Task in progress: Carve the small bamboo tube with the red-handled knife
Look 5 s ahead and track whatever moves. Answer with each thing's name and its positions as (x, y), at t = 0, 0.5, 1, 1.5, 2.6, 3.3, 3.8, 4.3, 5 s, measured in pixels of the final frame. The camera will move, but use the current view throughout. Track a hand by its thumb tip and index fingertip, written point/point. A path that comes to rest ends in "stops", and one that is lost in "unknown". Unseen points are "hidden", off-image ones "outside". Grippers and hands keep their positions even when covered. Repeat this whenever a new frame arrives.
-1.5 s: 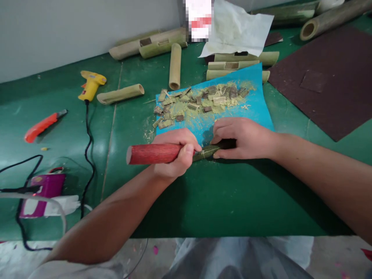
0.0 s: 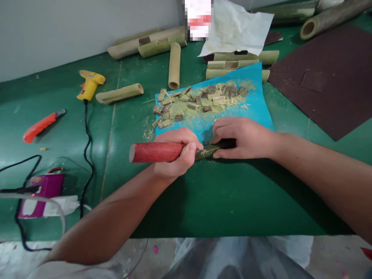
red-handled carving knife: (165, 152) (164, 153) (165, 151) (166, 150) (172, 154) (162, 153) (165, 154) (198, 148) (253, 140)
right hand: (213, 155)/(218, 151) (213, 155)/(218, 151) (213, 155)/(219, 151) (213, 155)/(219, 151) (213, 155)/(219, 150) (213, 154)/(218, 150) (213, 155)/(218, 150) (212, 154)/(212, 143) (217, 145)/(217, 134)

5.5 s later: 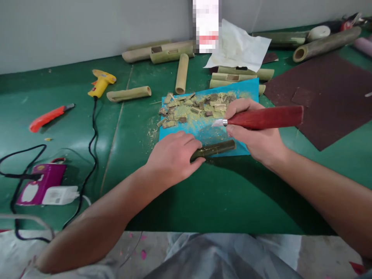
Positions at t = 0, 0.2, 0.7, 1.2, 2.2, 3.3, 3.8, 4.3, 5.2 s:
red-handled carving knife: (260, 119) (258, 119) (257, 122) (250, 133) (250, 141) (249, 140) (253, 138) (250, 135) (249, 141)
left hand: (203, 157)/(198, 151) (206, 152)/(205, 149) (206, 150)/(203, 142) (209, 151)/(207, 144) stops
right hand: (220, 124)/(227, 121) (223, 121)/(228, 123) (219, 130)/(230, 127) (215, 138)/(224, 144) (214, 143)/(222, 149) (211, 145)/(222, 149) (213, 142)/(230, 150) (215, 143)/(225, 142) (220, 145)/(225, 151)

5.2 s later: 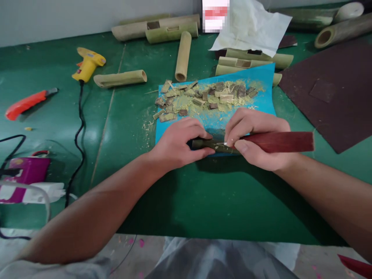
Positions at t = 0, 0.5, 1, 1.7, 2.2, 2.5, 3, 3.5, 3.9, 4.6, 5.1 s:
red-handled carving knife: (269, 142) (270, 140) (268, 137) (270, 141) (288, 133) (271, 136) (270, 136) (284, 132) (270, 134) (285, 132) (281, 134)
right hand: (230, 145)/(235, 152) (228, 141)/(236, 150) (225, 151)/(233, 152) (227, 140)/(240, 156) (247, 127)/(247, 145) (231, 133)/(239, 147) (229, 133)/(240, 148) (243, 126)/(247, 145) (228, 132)/(237, 146) (242, 125)/(249, 144) (244, 128)/(242, 144)

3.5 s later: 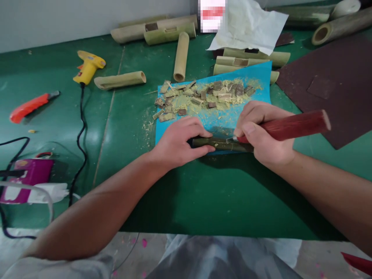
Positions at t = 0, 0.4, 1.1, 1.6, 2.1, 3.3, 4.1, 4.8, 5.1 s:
red-handled carving knife: (280, 129) (266, 131) (280, 129) (276, 131) (267, 135) (274, 133) (268, 133) stops
right hand: (239, 124)/(244, 142) (226, 130)/(235, 144) (239, 123)/(246, 142) (240, 126)/(239, 141) (226, 133)/(236, 147) (235, 126)/(243, 144) (228, 130)/(239, 144) (230, 126)/(237, 142) (227, 128)/(237, 143)

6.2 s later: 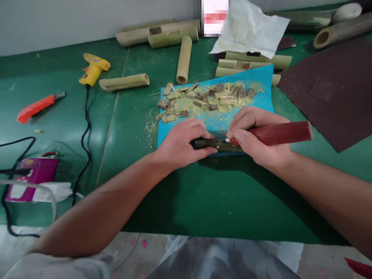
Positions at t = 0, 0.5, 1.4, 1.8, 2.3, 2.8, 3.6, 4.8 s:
red-handled carving knife: (269, 135) (278, 132) (298, 118) (292, 124) (292, 124) (286, 127) (291, 126) (286, 128)
right hand: (229, 133)/(242, 148) (244, 125)/(244, 141) (255, 109)/(261, 137) (251, 113)/(253, 138) (254, 113)/(254, 139) (251, 117)/(246, 137) (252, 116)/(252, 141) (247, 118)/(247, 141)

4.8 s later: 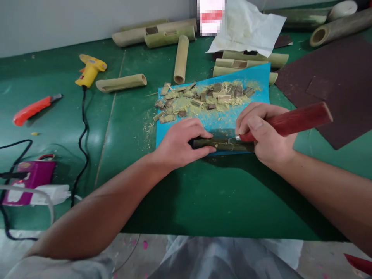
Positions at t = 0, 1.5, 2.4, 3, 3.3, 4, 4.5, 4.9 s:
red-handled carving knife: (282, 126) (282, 128) (286, 128) (270, 131) (267, 132) (267, 132) (281, 129) (267, 131)
right hand: (243, 117)/(245, 140) (242, 122)/(245, 142) (248, 120)/(246, 140) (233, 127)/(235, 142) (229, 129)/(235, 144) (230, 129)/(237, 145) (237, 126)/(242, 144) (230, 127)/(237, 145)

